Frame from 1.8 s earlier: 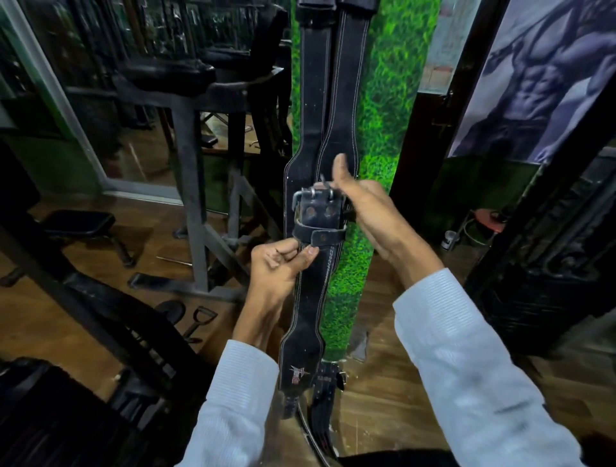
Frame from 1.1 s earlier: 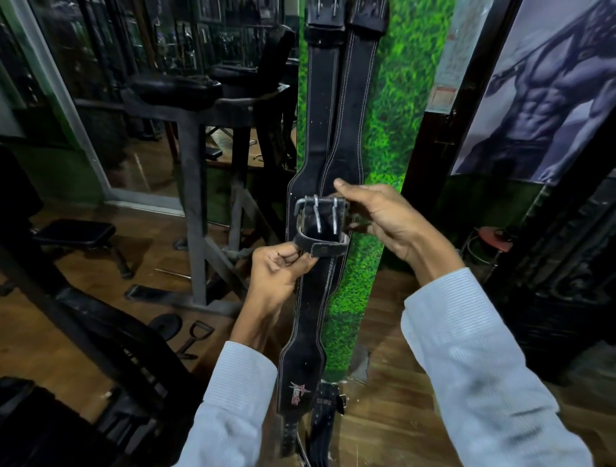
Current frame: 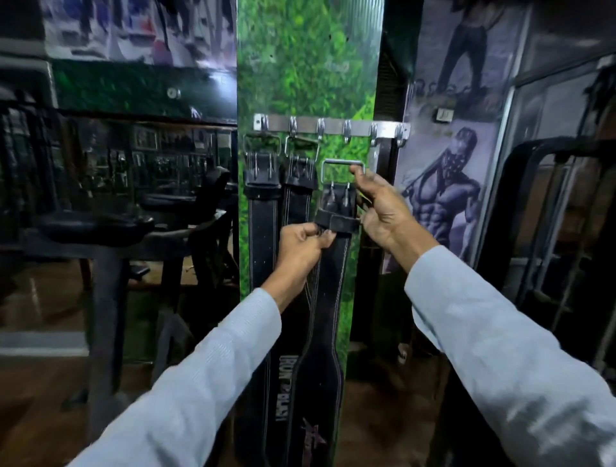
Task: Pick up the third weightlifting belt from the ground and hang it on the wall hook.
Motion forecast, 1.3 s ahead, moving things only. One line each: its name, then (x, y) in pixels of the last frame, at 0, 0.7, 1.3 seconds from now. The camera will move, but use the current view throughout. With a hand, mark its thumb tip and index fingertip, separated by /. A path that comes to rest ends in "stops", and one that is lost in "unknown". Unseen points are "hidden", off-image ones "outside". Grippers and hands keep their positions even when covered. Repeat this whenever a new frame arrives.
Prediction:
black leather belt with faded Tenstar logo: (321, 376) (334, 302) (342, 321)
left hand: (332, 236)/(335, 235) (337, 195)/(332, 202) (343, 241)/(339, 241)
right hand: (352, 175)/(350, 171) (349, 139)/(358, 152) (347, 203)/(348, 204)

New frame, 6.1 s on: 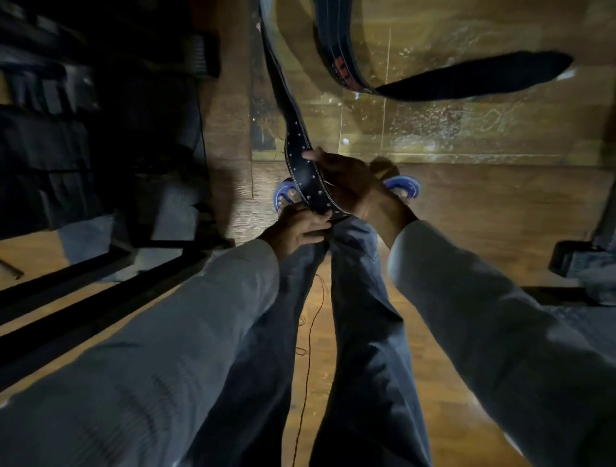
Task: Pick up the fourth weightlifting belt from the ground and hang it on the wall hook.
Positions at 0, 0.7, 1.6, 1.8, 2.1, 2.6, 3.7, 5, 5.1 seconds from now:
left hand: (325, 222)/(329, 217) outside/(173, 200) unknown

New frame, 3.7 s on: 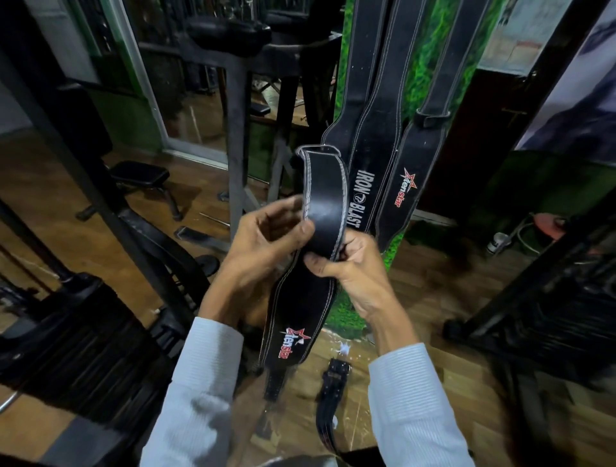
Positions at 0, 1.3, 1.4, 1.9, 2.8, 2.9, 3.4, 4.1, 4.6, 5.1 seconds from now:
black leather belt with bright Tenstar logo and white stitching: (303, 303) (290, 332) (284, 338) (270, 356) (336, 341) (356, 338) (399, 261) (405, 148) (447, 122) (468, 114)
left hand: (310, 227)/(305, 203) (305, 242)/(302, 216) (308, 245)/(307, 218) (289, 258)/(288, 231) (349, 251)/(346, 217) (365, 241)/(369, 216) (395, 168)/(388, 156) (455, 57)/(454, 39) outside outside
right hand: (305, 265)/(308, 238) (360, 184)/(330, 191) (367, 184)/(325, 196) (380, 168)/(290, 208) (404, 194)/(386, 205) (424, 185)/(403, 195) (429, 153)/(438, 128) (498, 16)/(488, 19) outside outside

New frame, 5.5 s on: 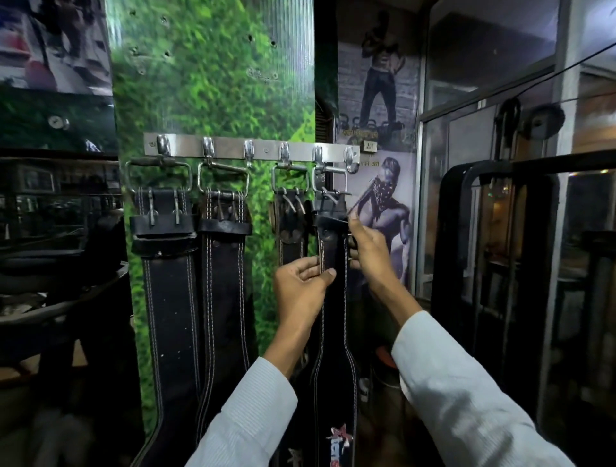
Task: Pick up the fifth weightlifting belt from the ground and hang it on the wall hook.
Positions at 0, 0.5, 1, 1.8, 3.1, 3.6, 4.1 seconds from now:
black leather belt with bright Tenstar logo and white stitching: (335, 385) (396, 446) (399, 453) hidden hidden outside outside
left hand: (334, 275)/(329, 262) (340, 367)/(332, 359) outside outside unknown
right hand: (346, 212)/(337, 238) (345, 314)/(344, 343) (356, 466)/outside outside unknown

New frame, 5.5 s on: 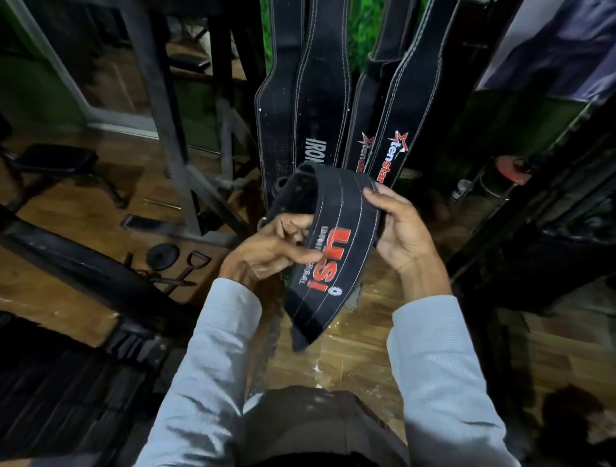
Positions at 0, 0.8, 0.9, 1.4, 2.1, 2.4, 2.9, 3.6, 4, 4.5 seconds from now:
wide black belt with red USI logo: (332, 246) (324, 236) (327, 233) (325, 227) (323, 247) (327, 261) (332, 267) (449, 201) (505, 79) (504, 36)
left hand: (325, 257)/(339, 235) (321, 213)/(325, 186) (320, 207)/(322, 184) (319, 201)/(328, 173) (314, 174)/(311, 154) (323, 191)/(323, 169) (330, 145)/(340, 150) (485, 29)/(491, 45) outside outside
right hand: (359, 198)/(352, 187) (365, 188)/(371, 155) (360, 179)/(364, 155) (357, 146)/(382, 126) (388, 123)/(392, 117) (393, 116)/(394, 117) (409, 146)/(403, 154) (531, 77)/(561, 52) outside outside

